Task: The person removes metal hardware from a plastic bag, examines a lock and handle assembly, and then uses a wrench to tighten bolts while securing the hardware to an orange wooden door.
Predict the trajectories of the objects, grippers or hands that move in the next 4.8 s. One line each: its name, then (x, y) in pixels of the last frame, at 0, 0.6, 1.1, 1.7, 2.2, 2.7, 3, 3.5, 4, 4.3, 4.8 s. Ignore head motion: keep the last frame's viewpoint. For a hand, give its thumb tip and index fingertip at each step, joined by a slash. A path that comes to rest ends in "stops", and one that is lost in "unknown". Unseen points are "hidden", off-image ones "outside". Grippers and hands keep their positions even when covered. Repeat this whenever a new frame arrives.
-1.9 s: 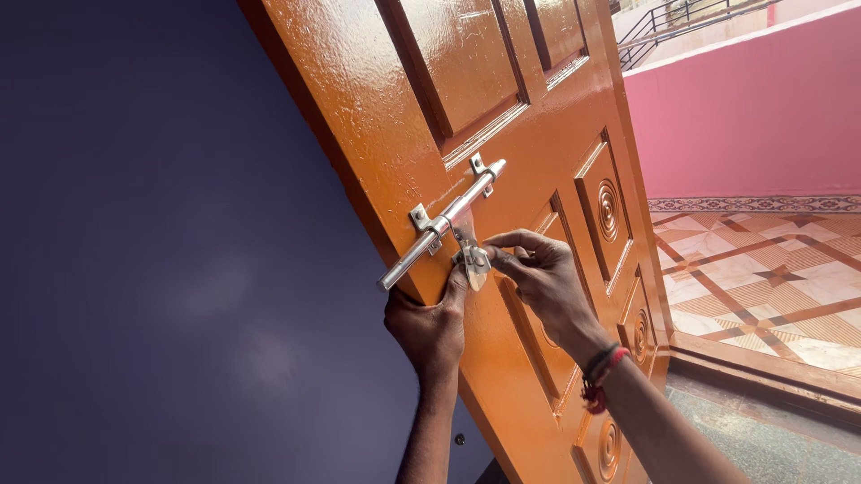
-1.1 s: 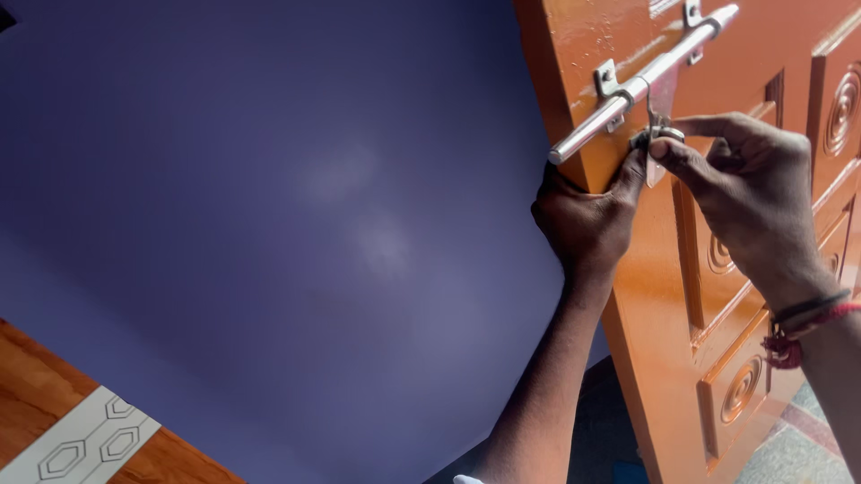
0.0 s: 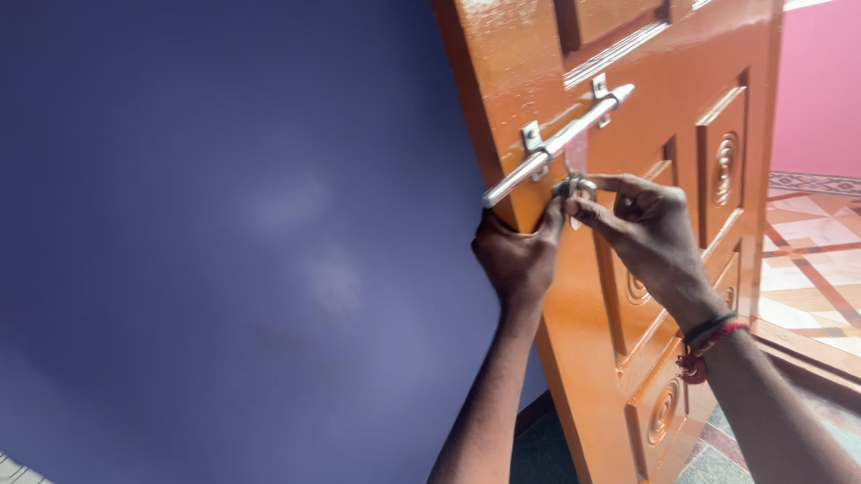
orange wooden door: (632, 202) (638, 186) (642, 187) (644, 186) (621, 190) (590, 200) (550, 262) (508, 304) (508, 304) (508, 304) (553, 224)
steel sliding bolt with hasp: (566, 137) (556, 144) (559, 145) (562, 142) (603, 116) (593, 122) stops
steel latch staple plate: (573, 187) (565, 199) (569, 201) (572, 199) (572, 197) (581, 190) stops
left hand: (560, 198)/(524, 193) (564, 200)/(529, 192) (564, 205)/(530, 198) (565, 206)/(527, 200) (560, 199)/(534, 195) (556, 198)/(527, 202) (526, 267)/(496, 234) outside/(526, 472) (483, 382)/(487, 374) (508, 253)/(508, 244) (520, 250)/(520, 244)
right hand: (573, 209)/(580, 185) (575, 222)/(588, 190) (577, 226)/(588, 193) (584, 226)/(600, 193) (641, 184)/(663, 162) (580, 209)/(572, 205) (643, 231)/(617, 239) (557, 442)/(494, 434) (567, 362)/(542, 355) (523, 234)/(595, 176) (568, 200)/(566, 181)

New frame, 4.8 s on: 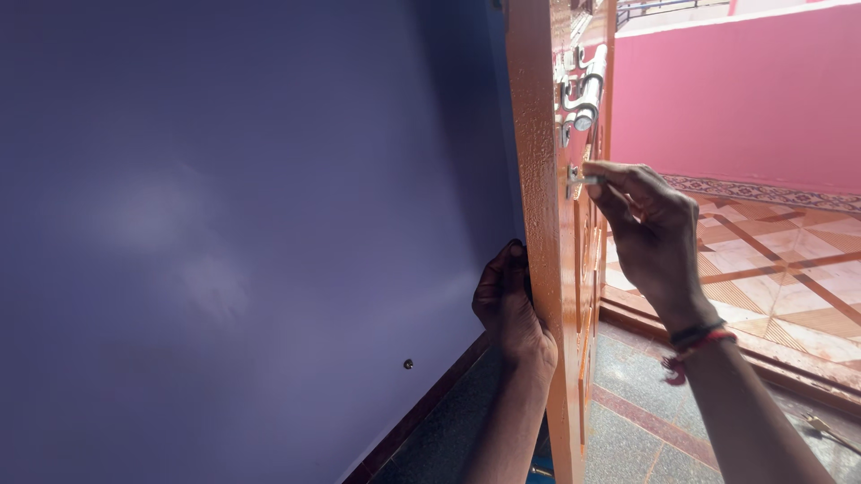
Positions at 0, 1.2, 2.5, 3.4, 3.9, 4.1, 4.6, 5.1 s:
orange wooden door: (565, 222) (656, 188) (676, 197) (686, 207) stops
small metal nut: hidden (646, 224) (679, 162) (672, 171) (669, 174) (667, 171) (671, 170) (676, 169)
left hand: (518, 254)/(516, 246) (635, 234)/(634, 221) (674, 167)/(677, 150) (656, 171)/(665, 159) (661, 179)/(659, 157) (661, 178)/(659, 154) (658, 183)/(664, 163) (666, 165)/(658, 157)
right hand: (593, 192)/(589, 168) (672, 235)/(716, 169) (694, 229)/(729, 174) (687, 241)/(729, 168) (683, 244)/(727, 172) (682, 243)/(721, 170) (682, 245)/(722, 172) (686, 243)/(730, 172)

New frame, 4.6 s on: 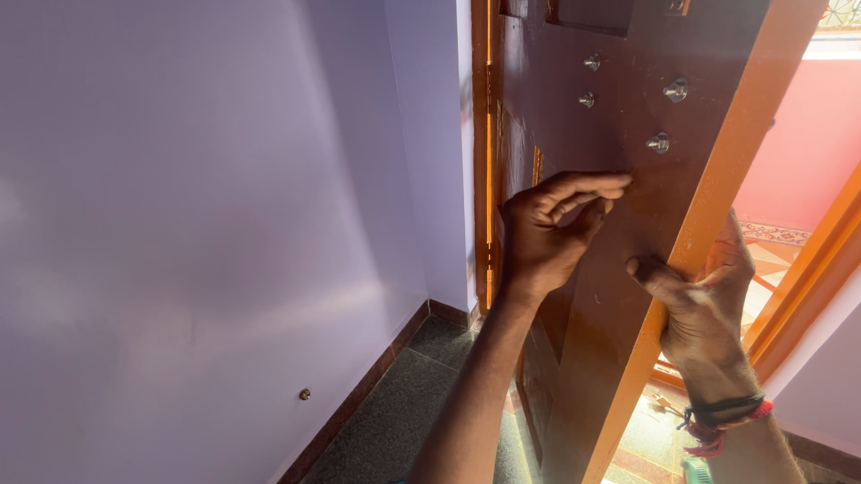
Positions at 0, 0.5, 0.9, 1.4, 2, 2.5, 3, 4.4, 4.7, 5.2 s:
orange wooden door: (626, 229) (629, 228) (627, 224) (642, 214) (644, 224) (645, 234) (641, 247) (646, 250) (639, 247) (620, 237)
small metal nut: (618, 183) (624, 183) (628, 182) (644, 182) (650, 182) (650, 196) (658, 187) (670, 189) (650, 199) (627, 200)
left hand: (605, 196)/(614, 177) (618, 181)/(609, 170) (619, 186)/(610, 174) (639, 189)/(640, 174) (647, 171)/(646, 177) (659, 184)/(656, 175) (663, 185)/(651, 172) (660, 195)/(662, 180) (655, 187)/(651, 194) (627, 184)/(627, 187)
right hand: (629, 266)/(670, 191) (632, 264)/(677, 191) (646, 262)/(691, 188) (675, 263)/(721, 200) (690, 262)/(740, 211) (695, 266)/(741, 214) (697, 267)/(747, 219) (703, 272)/(729, 219) (683, 275)/(691, 237) (665, 278)/(660, 260)

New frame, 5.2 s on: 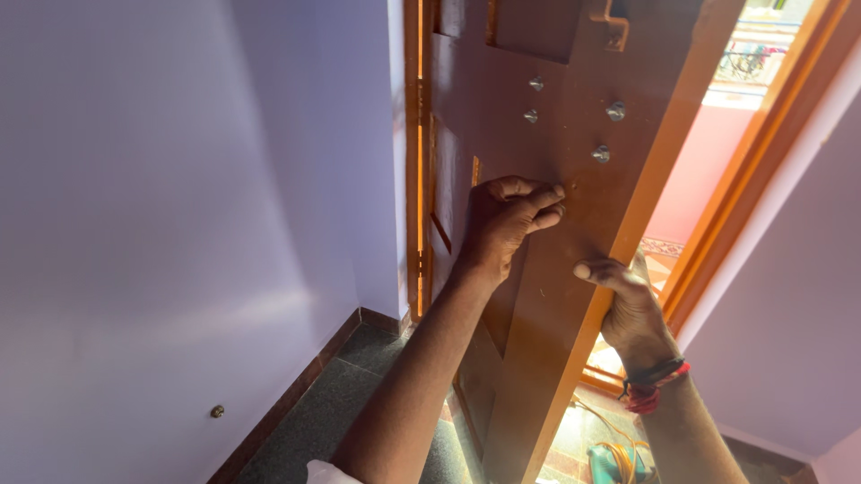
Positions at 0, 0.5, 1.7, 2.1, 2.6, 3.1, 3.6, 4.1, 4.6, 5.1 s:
left hand: (558, 189)/(558, 192) (561, 188)/(560, 188) (555, 185)/(555, 187) (554, 188)/(560, 183) (559, 187)/(555, 187) (554, 186)/(551, 168) (541, 198)/(552, 197) (553, 187)/(559, 184) (531, 198)/(532, 165) (541, 181)/(520, 162)
right hand: (593, 274)/(588, 258) (599, 266)/(596, 258) (587, 269)/(585, 246) (584, 270)/(583, 237) (587, 269)/(585, 236) (584, 269)/(584, 231) (579, 266)/(581, 232) stops

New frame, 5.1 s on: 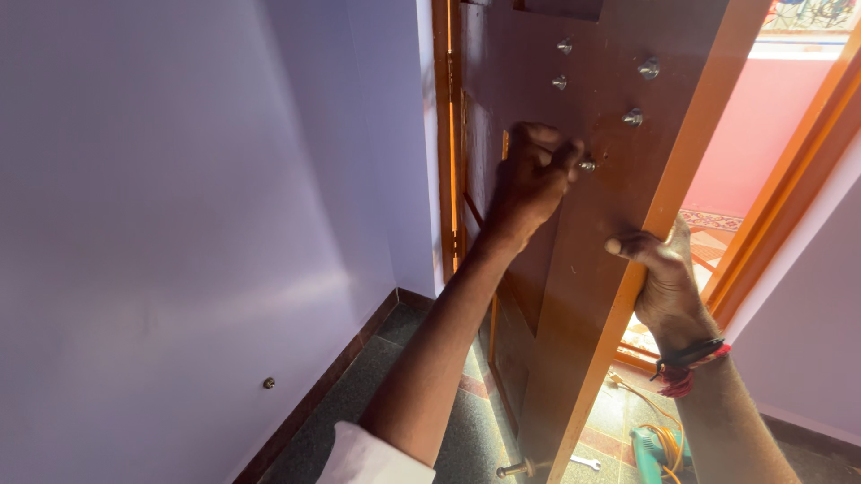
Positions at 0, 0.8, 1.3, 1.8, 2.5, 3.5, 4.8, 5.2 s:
orange wooden door: (583, 222) (576, 222) (577, 225) (579, 227) (583, 229) (538, 302) (478, 426) (478, 426)
left hand: (579, 156)/(556, 137) (572, 176)/(549, 139) (578, 164)/(549, 132) (586, 166)/(567, 126) (588, 171)/(592, 158) (582, 270)/(544, 232) outside outside
right hand: (614, 248)/(617, 205) (613, 248)/(616, 204) (618, 251)/(615, 207) (615, 250)/(616, 210) (616, 254)/(617, 214) (558, 288)/(562, 259) outside outside

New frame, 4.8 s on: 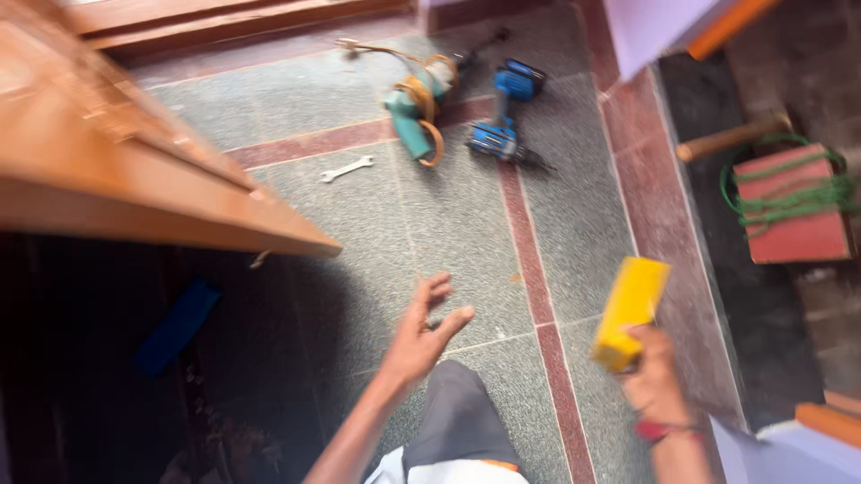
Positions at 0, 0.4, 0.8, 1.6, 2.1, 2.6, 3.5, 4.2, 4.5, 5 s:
yellow plastic tool box: (631, 312) (266, 319) (181, 383) (291, 328) (315, 295) (329, 283) (417, 238) (436, 225) (443, 229) (450, 232)
bunch of drill bits and hand tools: hidden hidden hidden (295, 323) (295, 303) (297, 285) (395, 233) (436, 268) (423, 266) (418, 239)
left hand: (470, 313)/(448, 274) (213, 299)/(287, 278) (156, 347)/(219, 313) (288, 307)/(311, 303) (275, 302)/(276, 305) (343, 297)/(281, 291) (405, 247)/(416, 238) (426, 236)/(442, 235) (421, 252)/(422, 258) (440, 242)/(415, 235)
right hand: (631, 329)/(631, 318) (281, 384)/(294, 294) (154, 408)/(125, 346) (267, 317)/(267, 308) (347, 257)/(350, 246) (364, 273)/(361, 259) (475, 269)/(488, 255) (476, 276)/(487, 258) (473, 279)/(488, 265) (469, 279)/(484, 268)

